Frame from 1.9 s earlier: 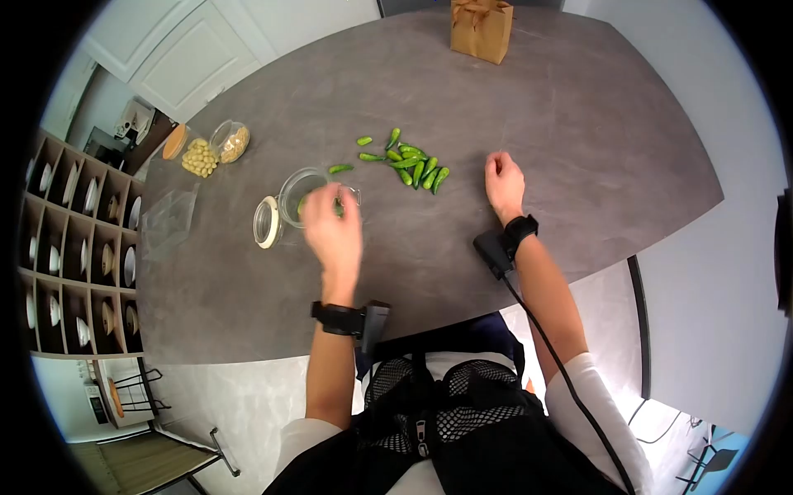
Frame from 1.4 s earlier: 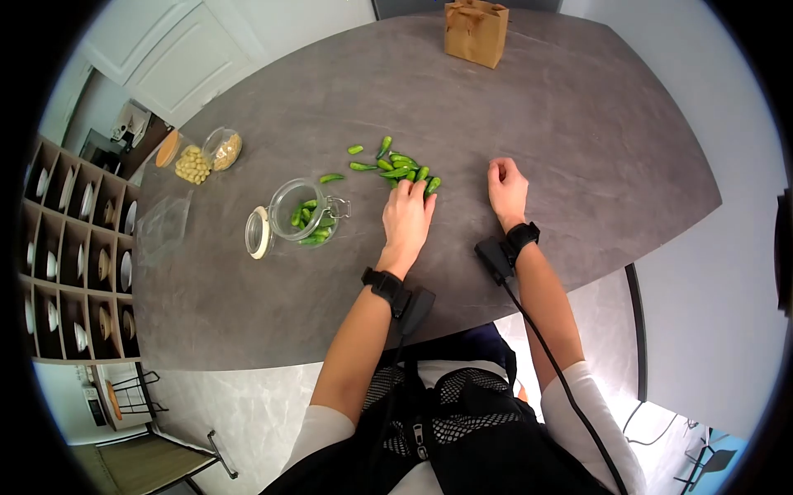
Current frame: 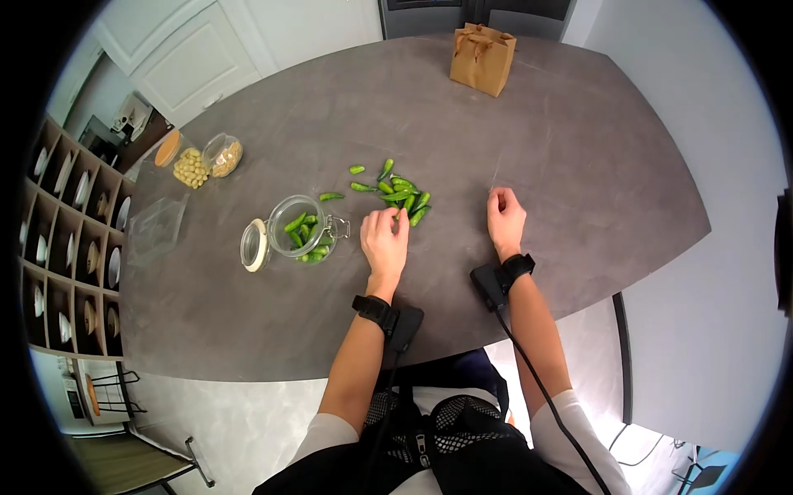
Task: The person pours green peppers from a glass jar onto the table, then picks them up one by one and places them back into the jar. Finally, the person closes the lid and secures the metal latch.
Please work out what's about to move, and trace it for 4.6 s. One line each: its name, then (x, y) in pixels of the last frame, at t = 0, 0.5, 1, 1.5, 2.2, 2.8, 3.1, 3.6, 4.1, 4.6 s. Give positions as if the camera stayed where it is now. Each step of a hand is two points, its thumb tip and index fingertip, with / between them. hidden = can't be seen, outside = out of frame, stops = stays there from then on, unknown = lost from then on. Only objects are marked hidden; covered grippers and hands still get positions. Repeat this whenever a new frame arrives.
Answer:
green pepper: (396, 196) (396, 196) (396, 196) (396, 196) (391, 200) (396, 213) (290, 232) hidden hidden hidden
green pepper: (408, 203) (408, 203) (408, 203) (408, 203) (408, 203) (408, 203) (408, 203) (412, 203) (300, 221) hidden
green pepper: (393, 204) (393, 204) (393, 204) (368, 213) hidden hidden hidden hidden hidden hidden
green pepper: (419, 215) (384, 213) hidden hidden hidden hidden hidden hidden hidden hidden
left hand: (402, 215)/(395, 212) (384, 219)/(373, 215) (374, 223)/(366, 221) (369, 224)/(356, 220) (389, 210)/(382, 194) (388, 224)/(384, 212) (295, 236)/(284, 228) (413, 213)/(402, 204) (306, 233)/(291, 230) (426, 237)/(421, 218)

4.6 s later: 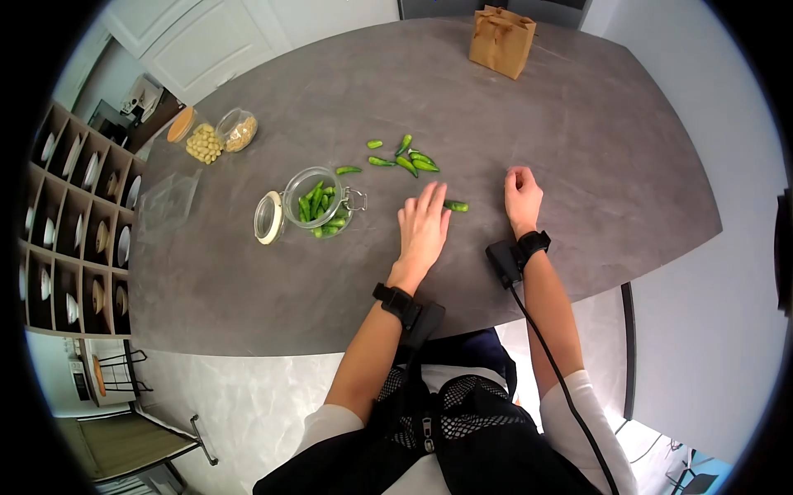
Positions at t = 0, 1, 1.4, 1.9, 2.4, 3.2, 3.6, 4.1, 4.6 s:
green pepper: (406, 166) (406, 166) (406, 158) (330, 181) hidden hidden hidden hidden hidden
green pepper: (425, 166) (425, 166) (425, 166) (425, 166) (425, 166) (427, 169) (420, 202) hidden hidden
left hand: (444, 212)/(440, 193) (410, 194)/(407, 184) (408, 179)/(408, 161) (331, 188)/(319, 174) (421, 185)/(414, 165) (423, 179)/(422, 167) (417, 212)/(414, 199) (307, 210)/(289, 198) (412, 175)/(400, 156)

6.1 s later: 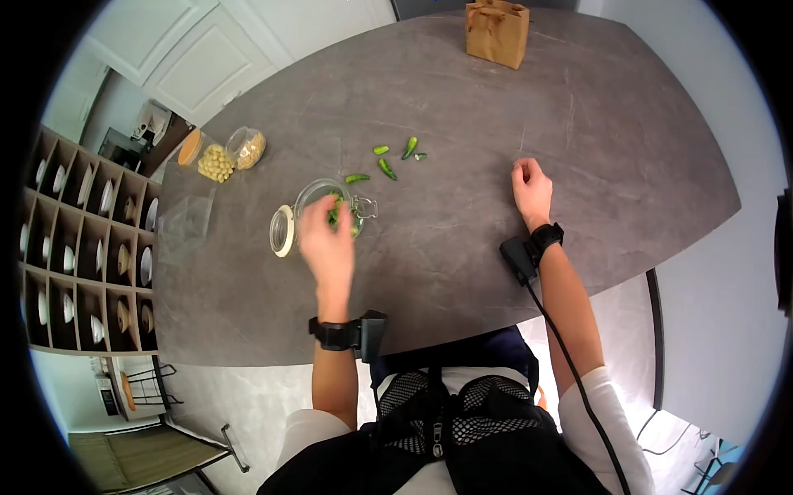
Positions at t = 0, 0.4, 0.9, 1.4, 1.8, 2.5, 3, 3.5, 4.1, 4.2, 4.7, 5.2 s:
slender green pepper: (357, 178) (357, 178) (357, 178) (357, 178) (357, 178) (333, 193) (315, 205) hidden hidden hidden hidden hidden
green pepper with dark tip: (410, 147) (410, 147) (410, 147) (410, 147) (410, 147) (410, 147) (410, 147) (411, 145) (352, 166) (317, 190) hidden hidden
tapered green pepper: (387, 168) (398, 168) (411, 169) (311, 203) hidden hidden hidden hidden hidden hidden hidden hidden
left hand: (345, 207)/(334, 201) (399, 172)/(387, 159) (412, 180)/(410, 173) (317, 206)/(305, 198) (393, 180)/(391, 170) (382, 162)/(376, 157) (319, 199)/(308, 196) (409, 152)/(402, 146) (352, 184)/(344, 178) (321, 209)/(312, 206) (417, 167)/(410, 156) (411, 174)/(408, 165)

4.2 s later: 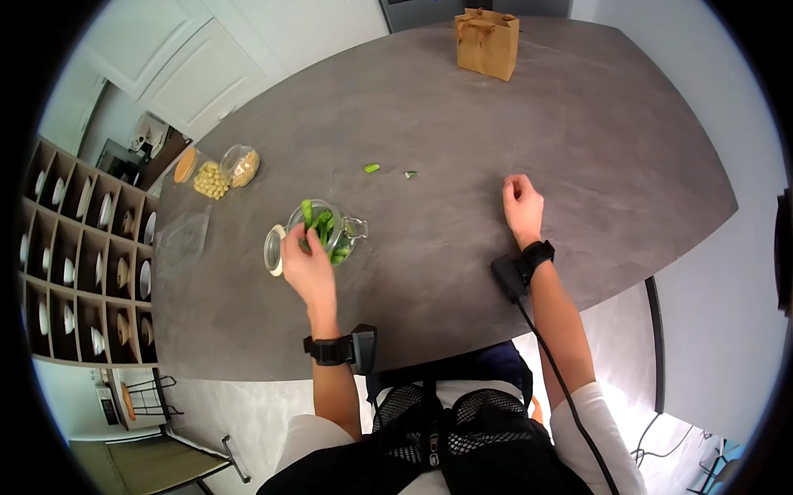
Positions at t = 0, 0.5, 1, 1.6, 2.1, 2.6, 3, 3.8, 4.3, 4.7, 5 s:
glass jar lid with cream seal: (274, 250) (274, 250) (274, 250) (274, 250) (274, 250) (274, 250) (274, 250) (279, 249) (276, 249) (275, 251) (253, 243)
small dark green pepper piece: (410, 174) (410, 174) (400, 189) hidden hidden hidden hidden hidden hidden hidden hidden
left hand: (312, 232)/(303, 228) (407, 187)/(399, 175) (400, 195)/(397, 185) (387, 175)/(382, 165) (389, 184)/(387, 178) (298, 261)/(274, 254) (263, 290)/(268, 284) (267, 264)/(280, 258) (269, 259)/(278, 257) (272, 262)/(276, 259) (257, 256)/(239, 253)
right hand: (509, 182)/(509, 182) (509, 182)/(508, 182) (508, 181)/(508, 181) (509, 182)/(509, 182) (507, 182)/(507, 182) (509, 182)/(509, 185) (511, 181)/(511, 184) (416, 207)/(418, 209) stops

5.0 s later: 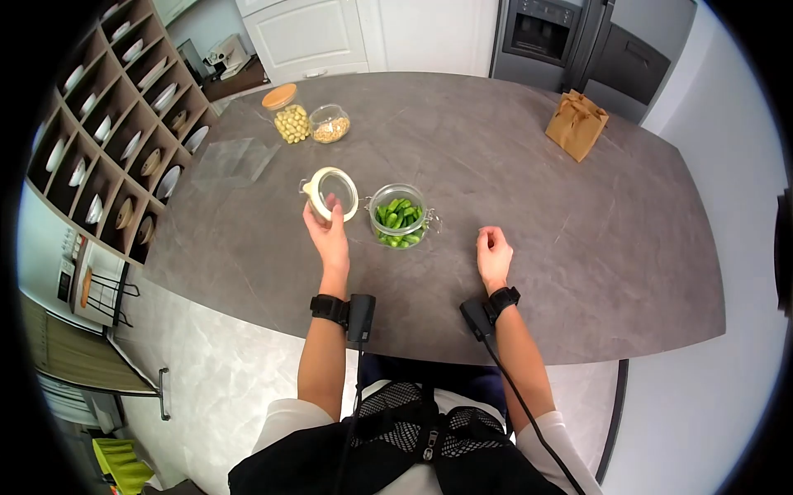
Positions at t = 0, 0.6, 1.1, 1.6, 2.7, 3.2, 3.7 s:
glass jar lid with cream seal: (332, 194) (398, 199) (405, 202) (408, 204) (401, 198) (404, 197) (408, 200)
left hand: (337, 206)/(316, 196) (396, 225)/(402, 202) (416, 239)/(427, 185) (415, 236)/(429, 189) (329, 243)/(327, 243) (401, 227)/(392, 172) (413, 232)/(410, 179)

